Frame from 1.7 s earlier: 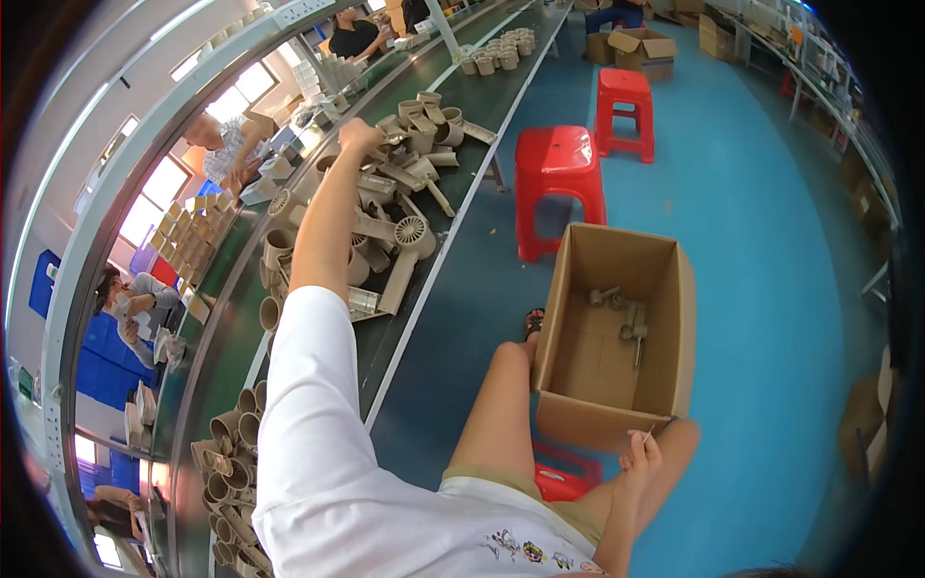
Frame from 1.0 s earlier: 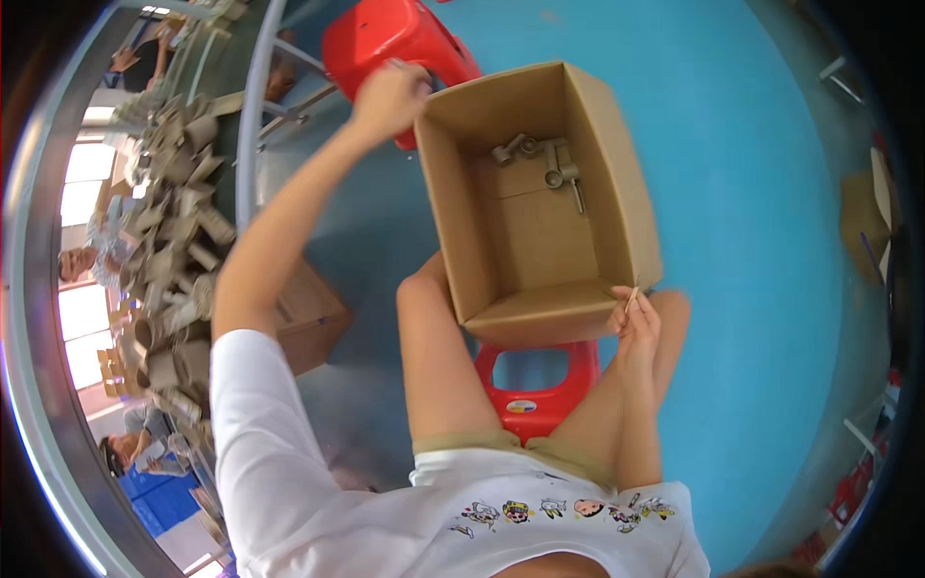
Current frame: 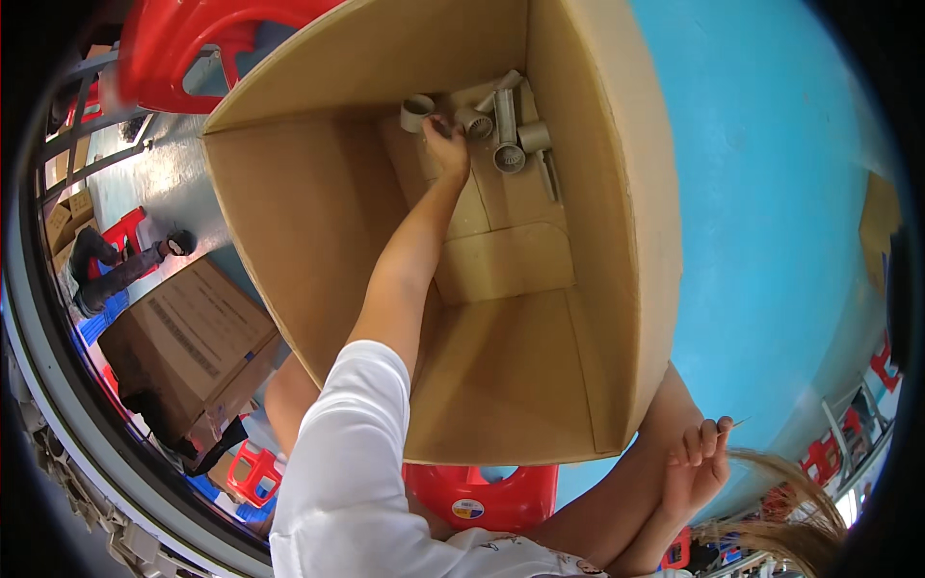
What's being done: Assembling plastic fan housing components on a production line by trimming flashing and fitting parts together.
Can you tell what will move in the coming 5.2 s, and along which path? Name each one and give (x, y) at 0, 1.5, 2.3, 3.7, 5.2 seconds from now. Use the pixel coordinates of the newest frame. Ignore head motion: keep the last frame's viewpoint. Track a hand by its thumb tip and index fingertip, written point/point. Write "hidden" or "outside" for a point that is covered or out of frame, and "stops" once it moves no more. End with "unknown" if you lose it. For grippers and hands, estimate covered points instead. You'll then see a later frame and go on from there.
small yellow trimming knife: (730, 426) (722, 424) (716, 416) hidden outside
beige plastic fan housing: (539, 146) (539, 146) (525, 147) outside outside
beige plastic fan housing: (507, 144) (470, 156) (485, 161) outside outside
beige plastic fan housing: hidden hidden (491, 135) outside outside
left hand: (460, 132)/(440, 119) (438, 172)/(445, 164) (533, 172)/(535, 166) outside outside
right hand: (728, 434)/(727, 426) (717, 436)/(714, 427) (712, 428)/(709, 417) unknown

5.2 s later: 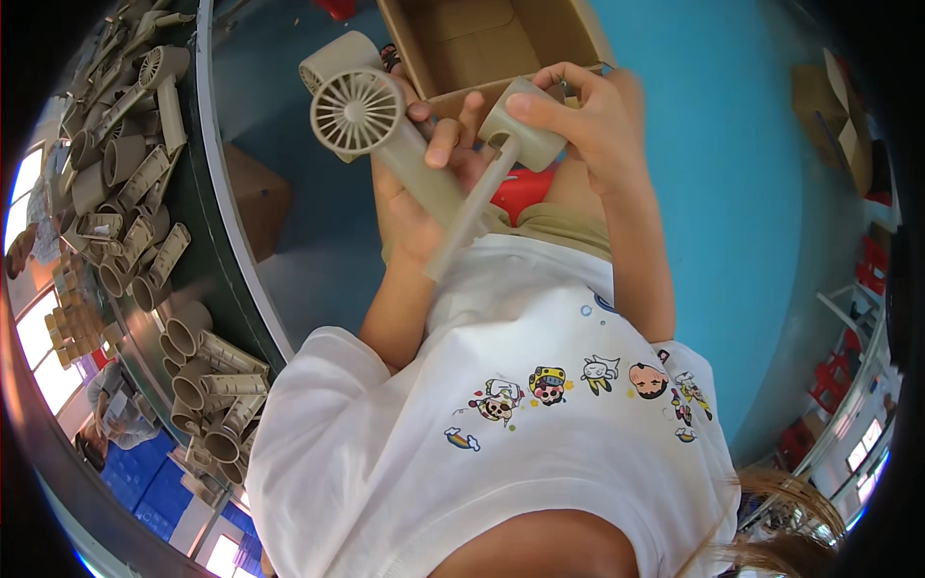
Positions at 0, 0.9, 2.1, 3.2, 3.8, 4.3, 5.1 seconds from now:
small yellow trimming knife: (590, 75) (541, 166) hidden hidden hidden (564, 284) (543, 276)
beige plastic fan housing: (509, 147) (472, 209) (570, 152) (531, 256) (496, 267) (503, 268) (510, 269)
beige plastic fan housing: (376, 127) (402, 157) (435, 144) (464, 174) (391, 258) (435, 205) (445, 207)
beige plastic fan housing: (341, 61) hidden (368, 88) (432, 81) (333, 109) hidden hidden
beige plastic fan housing: hidden hidden (360, 148) (398, 111) (358, 139) hidden hidden
left hand: (395, 128)/(416, 122) (424, 173)/(438, 156) (430, 168)/(452, 148) (441, 178)/(504, 166) (397, 202)/(431, 214) (417, 222)/(485, 208) (444, 201)/(471, 213)
right hand: (516, 105)/(533, 95) (500, 206)/(489, 160) (618, 120)/(606, 127) (546, 218)/(521, 184) (494, 223)/(484, 210) (585, 271)/(567, 263) (547, 280)/(553, 249)

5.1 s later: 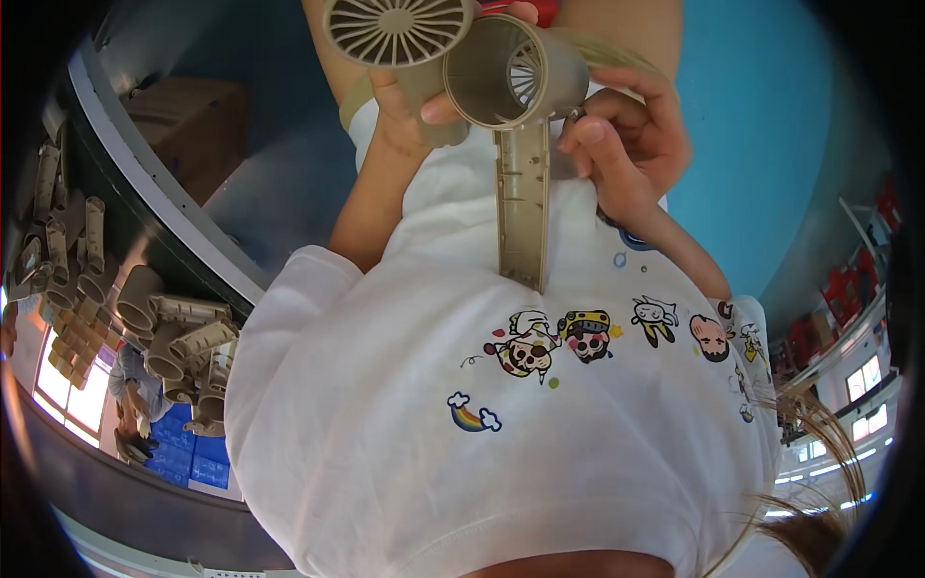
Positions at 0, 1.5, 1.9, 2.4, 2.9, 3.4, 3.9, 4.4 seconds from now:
small yellow trimming knife: (577, 116) (583, 173) (581, 146) (578, 146) (579, 147) (584, 147) (587, 151) (612, 160)
beige plastic fan housing: (517, 108) (458, 137) (465, 138) (477, 140) (477, 140) (482, 140) (487, 139) (496, 136)
beige plastic fan housing: (400, 29) (258, 13) (273, 12) (273, 7) (282, 14) (288, 16) (293, 14) (300, 10)
left hand: (396, 21)/(444, 32) (189, 76)/outside (236, 55)/outside (250, 77)/outside (243, 64)/outside (235, 57)/outside (268, 29)/outside (276, 34)/outside
right hand: (584, 121)/(588, 75) (600, 175)/(575, 134) (591, 162)/(607, 135) (580, 162)/(609, 135) (575, 160)/(609, 133) (578, 160)/(613, 137) (580, 162)/(615, 139) (613, 174)/(634, 147)

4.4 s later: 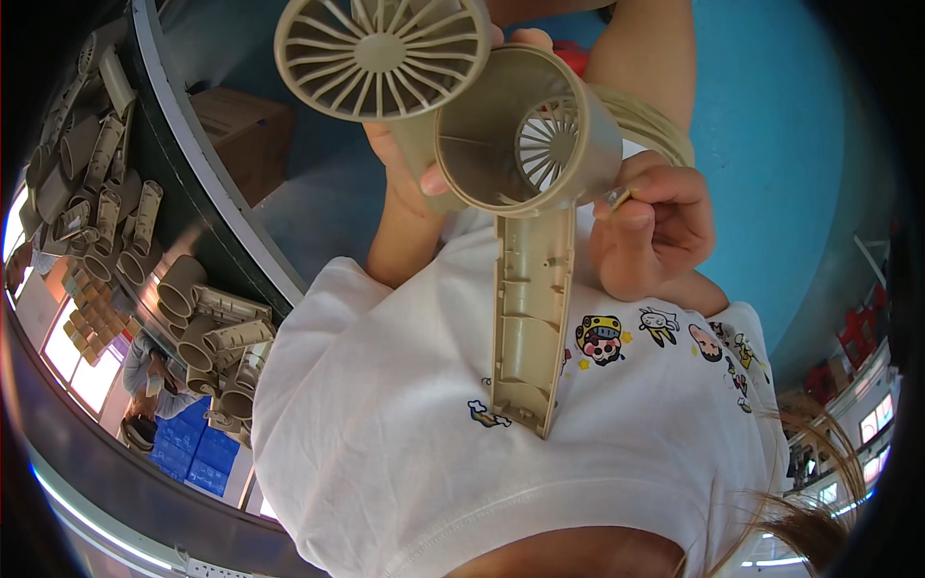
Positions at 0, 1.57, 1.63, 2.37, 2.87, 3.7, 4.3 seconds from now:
right hand: (620, 209)/(636, 188) (601, 212)/(639, 196) (599, 212)/(638, 197) stops

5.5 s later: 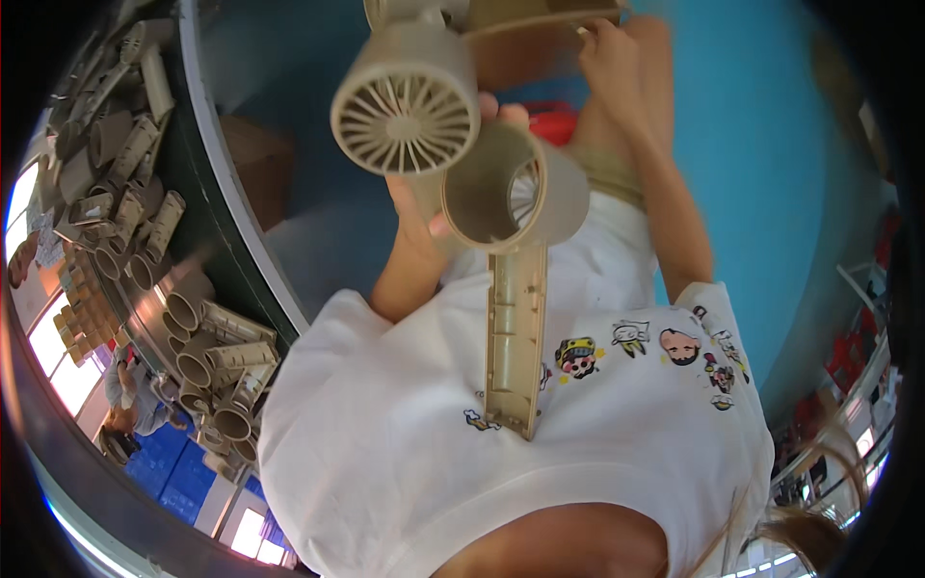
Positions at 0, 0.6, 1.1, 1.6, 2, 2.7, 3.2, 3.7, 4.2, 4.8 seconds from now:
small yellow trimming knife: (584, 32) (501, 233) (249, 342) (259, 428) (264, 451) (309, 252) (383, 218) (402, 193) (416, 183) outside
beige plastic fan housing: (516, 224) (363, 254) (237, 383) (287, 483) (304, 491) (304, 491) hidden hidden hidden hidden
beige plastic fan housing: (408, 113) (260, 188) (228, 442) (381, 531) (350, 512) (228, 454) (302, 437) (298, 469) (280, 446) (291, 72)
beige plastic fan housing: (416, 12) (167, 142) (204, 475) (262, 508) (209, 496) (183, 480) (315, 497) (319, 522) (298, 511) (148, 172)
beige plastic fan housing: hidden (196, 203) (250, 467) (314, 499) (274, 480) (239, 467) (352, 490) (348, 513) (336, 504) (204, 236)
left hand: (371, 137)/(453, 104) (262, 224)/(288, 143) (264, 440)/(272, 445) (386, 526)/(367, 513) (374, 500)/(339, 485) (262, 457)/(242, 440) (325, 442)/(324, 426) (313, 467)/(309, 462) (304, 451)/(300, 436) (305, 137)/(339, 117)
right hand: (581, 27)/(587, 7) (461, 304)/(482, 277) (292, 356)/(274, 330) (284, 458)/(278, 445) (277, 464)/(272, 455) (280, 255)/(288, 281) (348, 222)/(356, 249) (360, 202)/(367, 233) (370, 190)/(377, 220) (380, 33)/outside

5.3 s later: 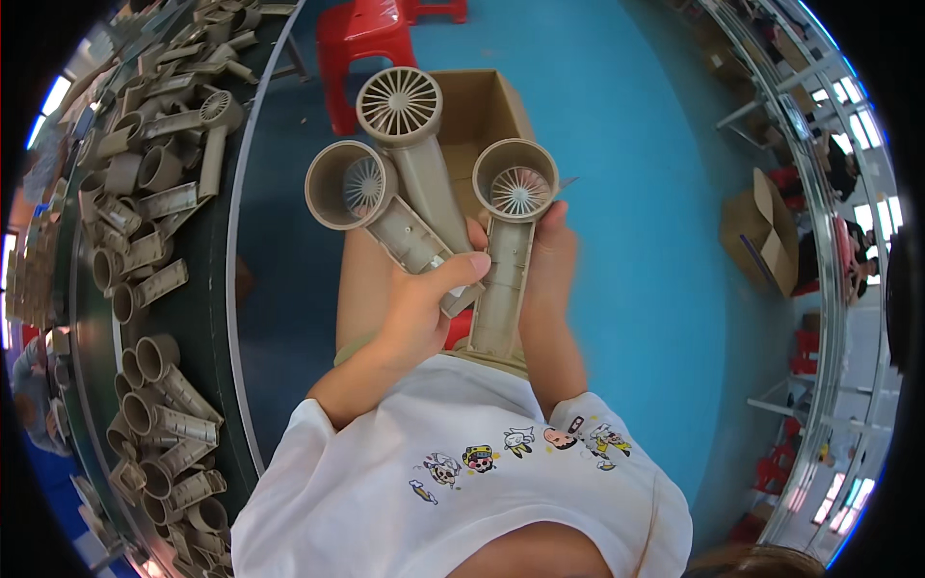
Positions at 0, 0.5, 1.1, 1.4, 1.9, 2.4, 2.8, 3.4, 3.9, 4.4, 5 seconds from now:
small yellow trimming knife: (565, 184) (570, 190) (575, 196) (556, 211) (522, 210) (405, 260) (253, 185) (254, 45) (474, 145) (484, 149) (518, 215)
beige plastic fan housing: (513, 210) (560, 221) (497, 222) (468, 212) (441, 211) (311, 221) (151, 201) (165, 59) (467, 165) hidden hidden
beige plastic fan housing: (409, 133) (416, 115) (403, 131) (418, 161) (337, 161) (228, 188) (174, 328) (191, 267) (330, 173) (396, 167) (450, 191)
beige plastic fan housing: (369, 202) (372, 193) (362, 198) (390, 214) (320, 230) (257, 274) (216, 372) (214, 327) (301, 225) (363, 223) (342, 230)
left hand: (478, 256)/(469, 228) (494, 254)/(491, 228) (476, 261)/(468, 236) (421, 248)/(455, 237) (432, 249)/(423, 232) (312, 240)/(298, 242) (242, 295)/(233, 300) (269, 293)/(260, 279) (358, 282)/(386, 249) (365, 300)/(401, 289) (434, 281)/(450, 245)
right hand: (580, 211)/(505, 188) (549, 197)/(530, 161) (539, 186)/(512, 197) (496, 204)/(516, 170) (474, 206)/(476, 191) (367, 264)/(372, 265) (221, 208)/(237, 219) (222, 63)/(225, 81) (471, 158)/(473, 161) (455, 149)/(425, 136) (435, 214)/(489, 167)

